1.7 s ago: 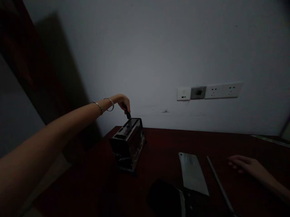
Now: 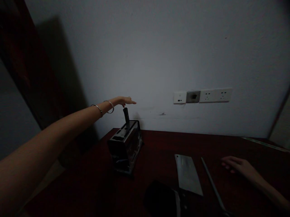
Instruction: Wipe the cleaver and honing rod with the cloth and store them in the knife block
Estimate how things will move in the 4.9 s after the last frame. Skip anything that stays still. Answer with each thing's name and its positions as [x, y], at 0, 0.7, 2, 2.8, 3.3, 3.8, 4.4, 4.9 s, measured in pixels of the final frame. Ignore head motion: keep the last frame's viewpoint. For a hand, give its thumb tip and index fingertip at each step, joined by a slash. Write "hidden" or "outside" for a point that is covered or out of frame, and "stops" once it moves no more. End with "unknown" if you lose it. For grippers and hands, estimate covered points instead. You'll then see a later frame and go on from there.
steel cleaver with black handle: [187, 180] [187, 180] [187, 180] [187, 180] [186, 174] [187, 175] [188, 173] [187, 170]
left hand: [137, 103]/[132, 98] [172, 110]/[164, 100] [167, 148]/[161, 143] stops
right hand: [224, 160]/[221, 161] [223, 160]/[222, 162] [225, 157]/[225, 159] [185, 189]/[192, 198] [177, 185]/[179, 187] [178, 186]/[183, 187] [181, 187]/[184, 186] [183, 184]/[187, 184]

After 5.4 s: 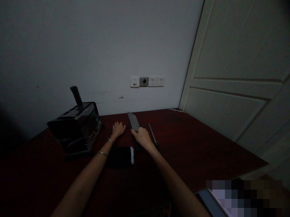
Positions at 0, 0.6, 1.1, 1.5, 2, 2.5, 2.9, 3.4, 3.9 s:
steel cleaver with black handle: [135, 125] [135, 112] [133, 113] [134, 113] [135, 112] [135, 111] [135, 112] [138, 117] [140, 120]
black cloth with white edge: [121, 156] [121, 156] [121, 156] [121, 156] [121, 156] [125, 158] [125, 157] [118, 136] [126, 103]
left hand: [125, 125]/[121, 124] [124, 126]/[121, 124] [124, 126]/[121, 124] [124, 126]/[121, 123] [127, 124]/[127, 121] [126, 179]/[131, 151] [123, 167]/[132, 153] [115, 127]/[119, 131] [124, 96]/[127, 100]
right hand: [132, 130]/[135, 135] [136, 112]/[136, 118] [136, 112]/[135, 117] [137, 113]/[136, 118] [137, 113]/[137, 117] [138, 112]/[136, 116] [137, 113]/[136, 117] [142, 116]/[143, 119] [146, 121]/[146, 124]

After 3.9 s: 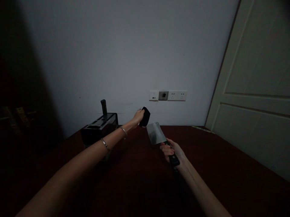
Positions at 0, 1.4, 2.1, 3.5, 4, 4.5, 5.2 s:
steel cleaver with black handle: [158, 136] [161, 141] hidden [159, 137] [161, 139] [156, 129] [159, 137]
black cloth with white edge: [145, 117] [158, 131] [164, 140] hidden [161, 133] [161, 139] [140, 120]
left hand: [144, 110]/[146, 115] [160, 136]/[159, 127] [163, 145]/[166, 138] unknown

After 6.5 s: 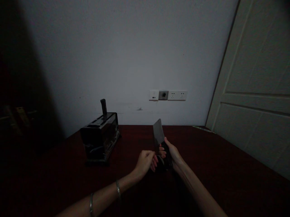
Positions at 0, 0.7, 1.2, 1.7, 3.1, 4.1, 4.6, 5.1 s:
steel cleaver with black handle: [160, 136] [159, 137] [158, 137] [158, 140] [150, 132] [147, 133] [146, 133] [148, 135]
black cloth with white edge: [159, 165] hidden hidden hidden [154, 160] [153, 162] [167, 148] [164, 120]
left hand: [155, 151]/[157, 161] [155, 153]/[162, 161] [155, 146]/[161, 151] [154, 141]/[159, 152] [146, 135]/[151, 140] [141, 136]/[143, 143] [141, 137]/[143, 145] [143, 139]/[144, 148]

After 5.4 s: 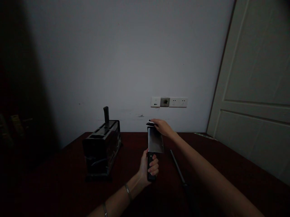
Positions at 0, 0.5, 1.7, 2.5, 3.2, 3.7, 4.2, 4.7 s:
steel cleaver with black handle: [155, 145] [155, 147] [157, 144] [157, 137] [154, 144] [154, 143] [157, 144] [157, 146]
black cloth with white edge: [152, 124] [151, 131] [156, 128] [154, 145] [163, 137] [170, 132] stops
right hand: [155, 125]/[150, 121] [154, 134]/[148, 132] [160, 130]/[156, 130] [158, 148]/[151, 146] [165, 131]/[162, 129] [171, 126]/[170, 126] [169, 127]/[170, 128] [168, 128]/[169, 129]

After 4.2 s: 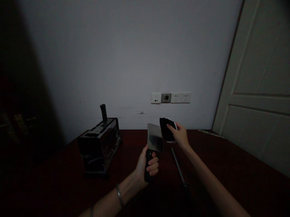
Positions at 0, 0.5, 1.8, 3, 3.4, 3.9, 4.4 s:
steel cleaver with black handle: [154, 143] [154, 145] [153, 134] [152, 136] [153, 136] [155, 139] [161, 138]
black cloth with white edge: [168, 130] [167, 131] [154, 148] [154, 149] [155, 149] [165, 146] [181, 141]
left hand: [148, 145]/[153, 156] [147, 149]/[152, 161] [144, 148]/[151, 163] [145, 149]/[150, 165] [146, 149]/[151, 165] [148, 151]/[154, 167] [158, 157]/[161, 163]
right hand: [168, 125]/[168, 126] [167, 125]/[168, 127] [150, 152]/[146, 152] [148, 152]/[144, 155] [149, 152]/[145, 154] [157, 147]/[154, 148] [168, 134]/[167, 130]

